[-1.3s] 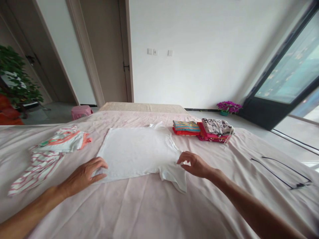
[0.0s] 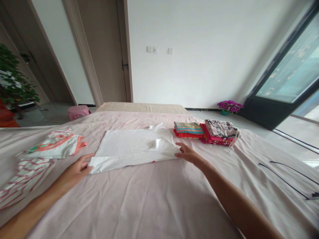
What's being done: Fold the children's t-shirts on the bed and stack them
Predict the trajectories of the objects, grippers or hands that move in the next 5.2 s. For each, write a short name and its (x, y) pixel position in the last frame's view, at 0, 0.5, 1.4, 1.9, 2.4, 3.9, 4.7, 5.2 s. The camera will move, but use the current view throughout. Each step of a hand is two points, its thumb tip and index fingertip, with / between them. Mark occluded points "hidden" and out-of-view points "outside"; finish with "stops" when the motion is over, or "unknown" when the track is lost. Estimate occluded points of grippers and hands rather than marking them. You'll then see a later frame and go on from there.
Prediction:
white t-shirt with red Chinese characters: (136, 149) (138, 150) (129, 151) (130, 150) (128, 150) (135, 149) (136, 153) (134, 153)
left hand: (95, 163)/(98, 155) (95, 163)/(101, 153) (153, 142)/(152, 143) (159, 151)/(162, 148) (161, 161)/(161, 149) (122, 161)/(124, 149) (108, 147)/(111, 137) (104, 143)/(108, 143)
right hand: (176, 154)/(175, 144) (181, 151)/(178, 145) (168, 139)/(169, 141) (168, 139)/(169, 139) (160, 144)/(159, 138) (157, 124)/(154, 123) (168, 145)/(161, 144) (169, 143)/(164, 142)

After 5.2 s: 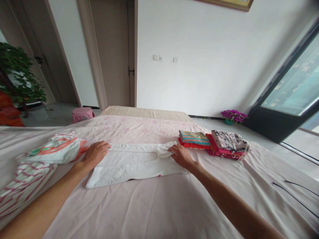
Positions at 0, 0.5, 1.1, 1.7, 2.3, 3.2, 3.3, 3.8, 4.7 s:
left hand: (107, 150)/(111, 150) (102, 158)/(104, 160) (152, 167)/(156, 161) (163, 161)/(168, 163) (128, 157)/(133, 156) (137, 155)/(138, 147) (136, 159)/(137, 149) (103, 154)/(98, 151) unknown
right hand: (174, 154)/(168, 152) (177, 160)/(171, 157) (184, 147)/(181, 147) (180, 147)/(177, 145) (170, 155)/(167, 151) (159, 150)/(156, 144) (159, 154)/(156, 146) (160, 156)/(157, 148) (141, 147)/(136, 148)

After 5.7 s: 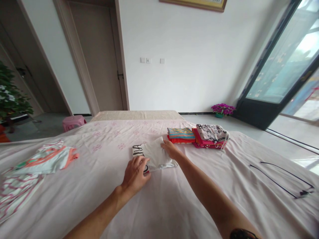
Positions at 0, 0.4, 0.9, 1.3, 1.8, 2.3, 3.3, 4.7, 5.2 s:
white t-shirt with red Chinese characters: (154, 155) (153, 156) (151, 157) (145, 158) (135, 160) (149, 157) (144, 160) (142, 161) (144, 156)
left hand: (147, 168)/(149, 160) (145, 161)/(148, 160) (151, 162)/(147, 152) unknown
right hand: (160, 146)/(157, 144) (167, 145)/(164, 140) (156, 151)/(158, 143) (158, 152)/(158, 143) (141, 168)/(140, 157) (154, 145)/(151, 148) (154, 155)/(156, 156) (156, 156)/(156, 154) (157, 155)/(160, 155)

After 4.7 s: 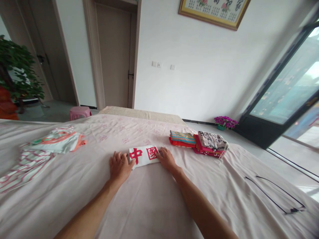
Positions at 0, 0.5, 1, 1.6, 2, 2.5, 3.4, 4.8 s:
white t-shirt with red Chinese characters: (144, 156) (147, 151) (146, 153) (147, 155) (147, 155) (149, 154) (154, 144) (184, 136)
left hand: (133, 160)/(126, 156) (136, 154)/(134, 152) (131, 157)/(129, 145) (145, 167)/(146, 155) (135, 158)/(134, 152) (139, 154)/(138, 151) (136, 148)/(137, 148) (139, 156)/(140, 155)
right hand: (157, 154)/(158, 152) (160, 152)/(162, 153) (161, 154)/(162, 148) (152, 162)/(151, 151) (158, 157)/(159, 151) (159, 158)/(159, 153) (161, 145)/(156, 138) (176, 139)/(176, 133)

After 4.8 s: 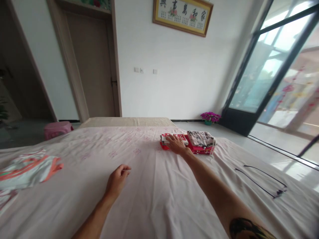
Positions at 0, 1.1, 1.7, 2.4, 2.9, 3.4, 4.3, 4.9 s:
white printed shirt with orange trim: (29, 170) outside (100, 174) (99, 175) (113, 185) (113, 188) (111, 184) (114, 150)
left hand: (128, 171)/(130, 169) (40, 168)/(40, 169) (87, 172)/(90, 163) (90, 172)/(91, 172) (110, 187)/(112, 192) (106, 185)/(108, 191) (76, 165)/(75, 163) (81, 166)/(88, 157)
right hand: (166, 144)/(166, 137) (141, 172)/(141, 163) (148, 165)/(145, 161) (140, 174)/(135, 175) (160, 160)/(160, 154) (158, 164)/(155, 163) (138, 159)/(139, 160) (151, 151)/(147, 149)

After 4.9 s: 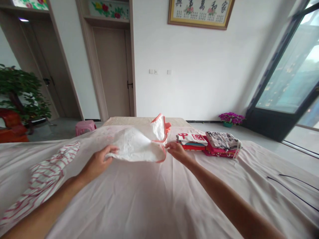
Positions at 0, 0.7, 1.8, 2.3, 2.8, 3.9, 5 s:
white printed shirt with orange trim: (138, 145) (137, 162) (138, 178) (134, 173) (138, 173) (134, 185) (134, 181)
left hand: (111, 157)/(116, 150) (106, 184)/(111, 185) unknown
right hand: (170, 150)/(166, 147) (167, 162)/(165, 163) (160, 136)/(160, 138) (165, 167)/(163, 157) (187, 166)/(182, 160) (156, 169)/(149, 161) (157, 141)/(158, 141)

